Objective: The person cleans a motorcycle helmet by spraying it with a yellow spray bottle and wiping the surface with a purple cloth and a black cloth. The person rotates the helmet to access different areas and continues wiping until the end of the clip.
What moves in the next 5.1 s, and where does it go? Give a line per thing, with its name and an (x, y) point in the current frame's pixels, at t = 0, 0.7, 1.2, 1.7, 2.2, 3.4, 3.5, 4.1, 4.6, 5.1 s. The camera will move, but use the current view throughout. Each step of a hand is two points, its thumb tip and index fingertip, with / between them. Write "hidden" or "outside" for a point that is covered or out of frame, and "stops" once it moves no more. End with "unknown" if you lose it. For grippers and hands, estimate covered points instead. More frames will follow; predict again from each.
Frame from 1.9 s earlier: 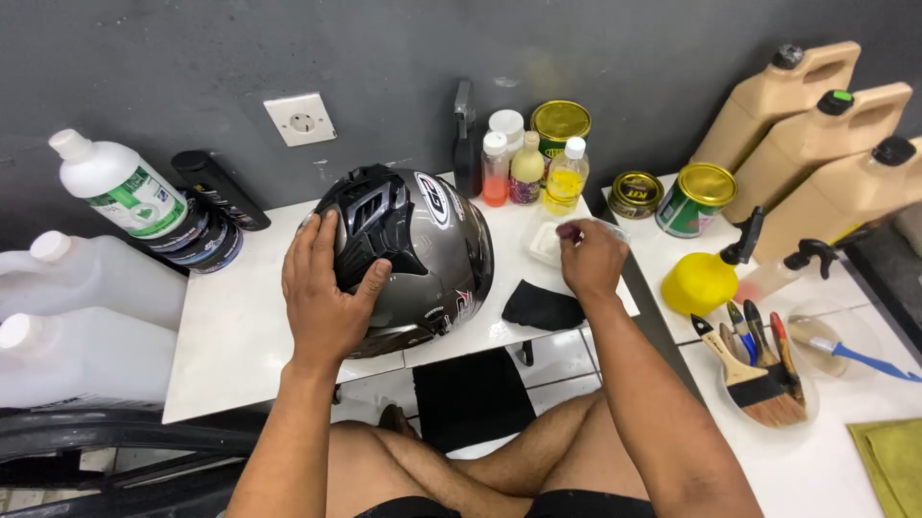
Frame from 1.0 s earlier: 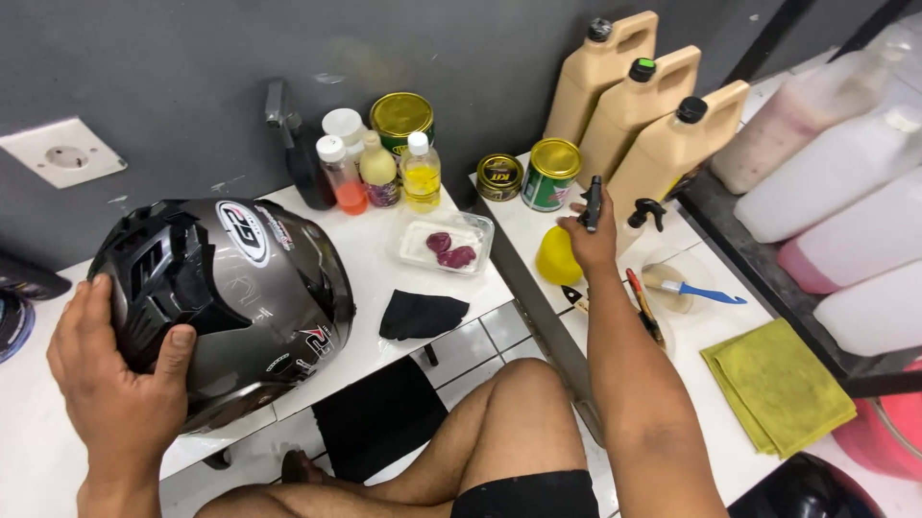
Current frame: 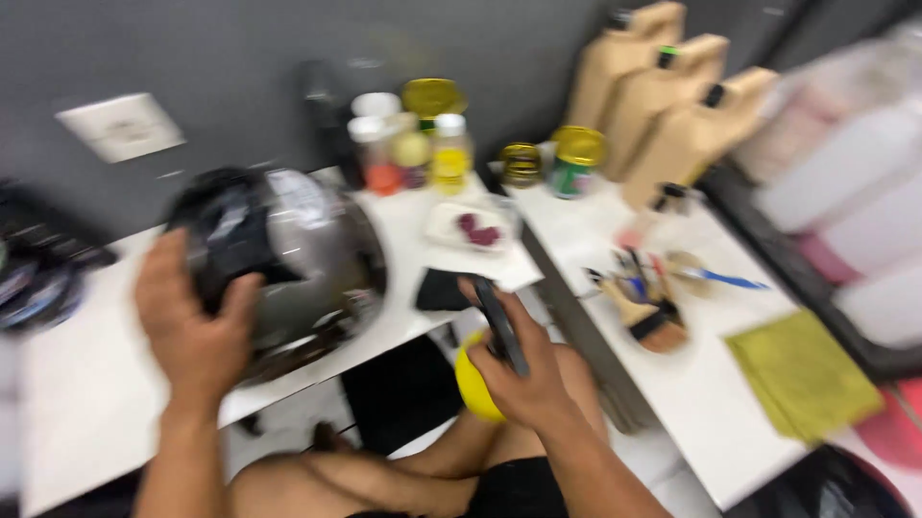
gray motorcycle helmet: (277, 270) (273, 262) (278, 260) (278, 261) (283, 259) (285, 249) (287, 250) (284, 254) stops
yellow spray bottle: (487, 371) (431, 460) (449, 458) (434, 443) (411, 428) (589, 228) (592, 233) stops
small black cloth: (447, 291) (447, 291) (447, 291) (447, 291) (447, 291) (447, 291) (447, 291) (447, 291) (419, 249) (398, 248)
right hand: (478, 342)/(471, 289) (415, 429)/(400, 397) (431, 428)/(414, 386) (418, 427)/(404, 381) (397, 401)/(387, 368) (606, 193)/(616, 161) (607, 198)/(617, 166) (552, 273)/(561, 256) (436, 251)/(440, 226) (434, 277)/(418, 250)

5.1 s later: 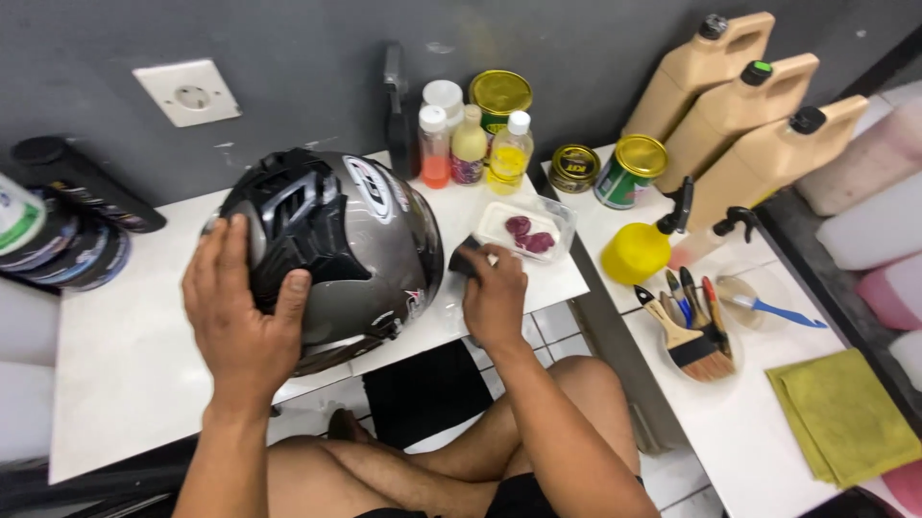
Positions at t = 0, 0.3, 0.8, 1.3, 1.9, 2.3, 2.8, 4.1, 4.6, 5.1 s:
small black cloth: (467, 260) (488, 287) stops
small purple cleaning wad: (517, 226) (518, 231) (516, 210) (374, 200) (415, 295) (396, 271) (396, 206) (389, 270) (384, 255) (403, 284)
left hand: (309, 274)/(241, 217) (306, 270)/(237, 218) (307, 272)/(238, 219) (323, 279)/(237, 220) stops
right hand: (473, 280)/(459, 251) (502, 228)/(505, 221) (517, 217)/(513, 205) (371, 209)/(369, 179) (413, 300)/(420, 284) (393, 273)/(396, 258) (398, 208)/(397, 193) (389, 276)/(397, 266) (387, 262)/(392, 251) (398, 292)/(403, 281)

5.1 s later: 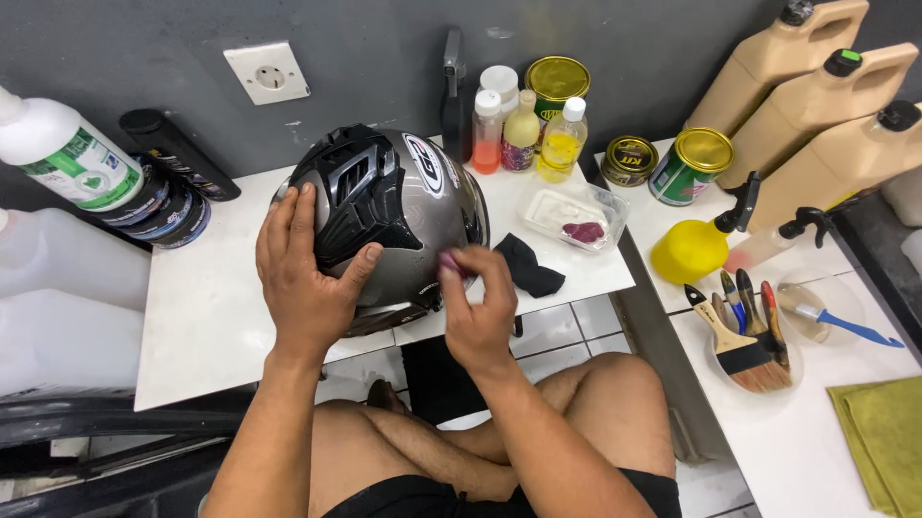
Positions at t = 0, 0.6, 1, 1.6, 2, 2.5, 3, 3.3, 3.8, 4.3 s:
small purple cleaning wad: (451, 260) (450, 259) (440, 252) (432, 232) (422, 175) (422, 159) (451, 194) (460, 222) (428, 171) (443, 225)
right hand: (447, 265)/(452, 255) (449, 264)/(452, 253) (439, 251)/(434, 238) (440, 234)/(428, 219) (419, 177)/(414, 161) (420, 161)/(416, 144) (449, 199)/(447, 183) (462, 227)/(460, 212) (432, 172)/(428, 154) (442, 229)/(449, 216)

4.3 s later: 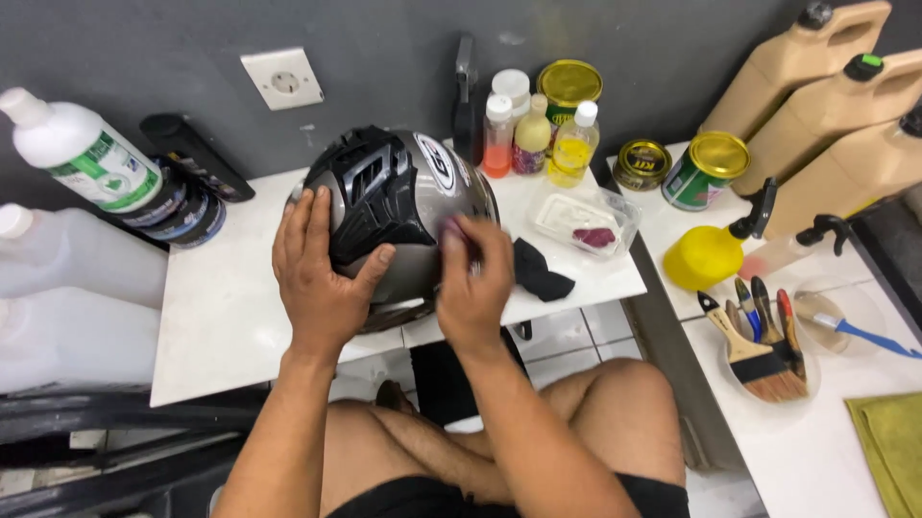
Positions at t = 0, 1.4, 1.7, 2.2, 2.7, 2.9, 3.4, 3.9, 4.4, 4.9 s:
small purple cleaning wad: (452, 229) (479, 260) (499, 220) (462, 255) (411, 271) (401, 270) (447, 246) (465, 254) (417, 285) (484, 222)
left hand: (394, 248)/(323, 190) (397, 242)/(326, 183) (404, 249)/(344, 193) (398, 247)/(339, 195) (350, 238)/(336, 195) (354, 239)/(335, 196) (352, 241)/(333, 198) (358, 241)/(336, 197) (403, 252)/(335, 198) (375, 244)/(337, 199)
right hand: (452, 233)/(458, 221) (470, 265)/(485, 251) (494, 225)/(498, 212) (466, 247)/(460, 241) (411, 262)/(401, 258) (397, 265)/(385, 257) (450, 245)/(443, 235) (470, 251)/(463, 244) (414, 287)/(407, 278) (483, 230)/(482, 218)

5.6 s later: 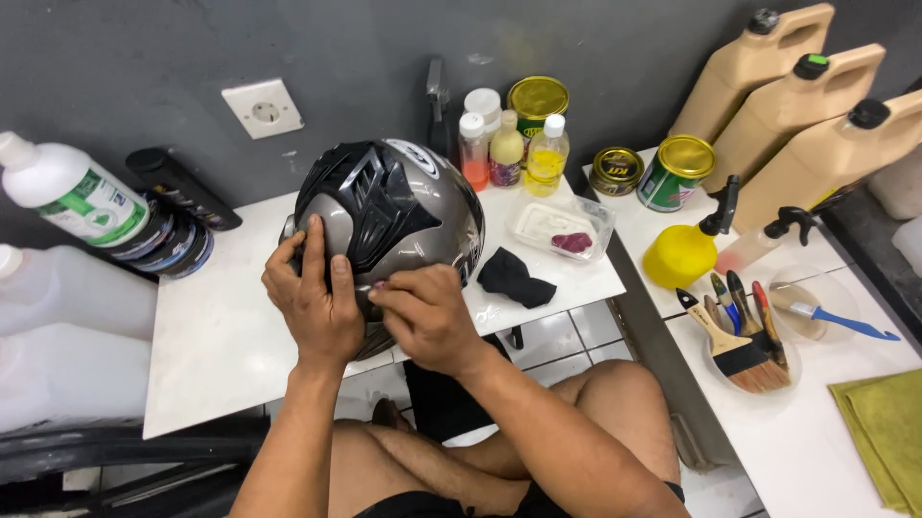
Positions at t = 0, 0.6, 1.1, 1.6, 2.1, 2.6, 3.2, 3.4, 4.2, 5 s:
small purple cleaning wad: (380, 288) (404, 284) (457, 253) (475, 236) (383, 293) (390, 284) (417, 262) (468, 227) (443, 243) (452, 238)
left hand: (338, 259)/(316, 219) (347, 258)/(317, 218) (349, 259)/(317, 219) (354, 260)/(318, 218) (343, 256)/(320, 216) (339, 259)/(319, 219) (408, 288)/(318, 218) (410, 294)/(319, 217) (386, 318)/(321, 223) (390, 307)/(333, 220)
right hand: (383, 299)/(372, 298) (405, 294)/(394, 292) (458, 254)/(450, 246) (477, 242)/(477, 224) (385, 301)/(374, 298) (385, 281)/(380, 275) (413, 260)/(412, 253) (462, 229)/(468, 221) (446, 246)/(443, 242) (454, 242)/(450, 234)

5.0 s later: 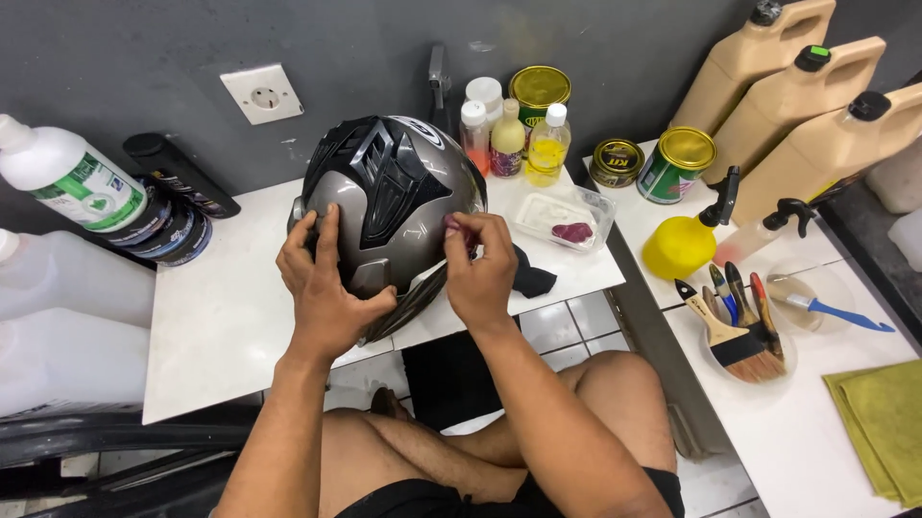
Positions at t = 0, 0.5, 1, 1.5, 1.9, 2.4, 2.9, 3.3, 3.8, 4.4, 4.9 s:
gray motorcycle helmet: (392, 224) (392, 224) (395, 223) (392, 224) (393, 224) (374, 229) (358, 229) (358, 226) (363, 228) (394, 242) (389, 240)
small purple cleaning wad: (455, 224) (456, 225) (422, 247) (408, 258) (463, 207) (452, 258) (396, 200) (431, 226) (475, 218) (440, 275) (459, 215)
left hand: (393, 294)/(336, 205) (391, 295)/(336, 206) (393, 290)/(339, 203) (391, 295)/(335, 206) (391, 294)/(336, 206) (336, 308)/(302, 206) (295, 305)/(273, 206) (297, 302)/(270, 205) (299, 302)/(271, 206) (330, 233)/(305, 197) (331, 235)/(302, 196)
right hand: (457, 228)/(453, 221) (457, 225)/(454, 218) (424, 242)/(416, 238) (409, 260)/(402, 255) (465, 214)/(463, 202) (448, 267)/(447, 259) (392, 204)/(389, 198) (426, 229)/(425, 220) (480, 210)/(474, 203) (434, 277)/(430, 266) (459, 220)/(453, 211)

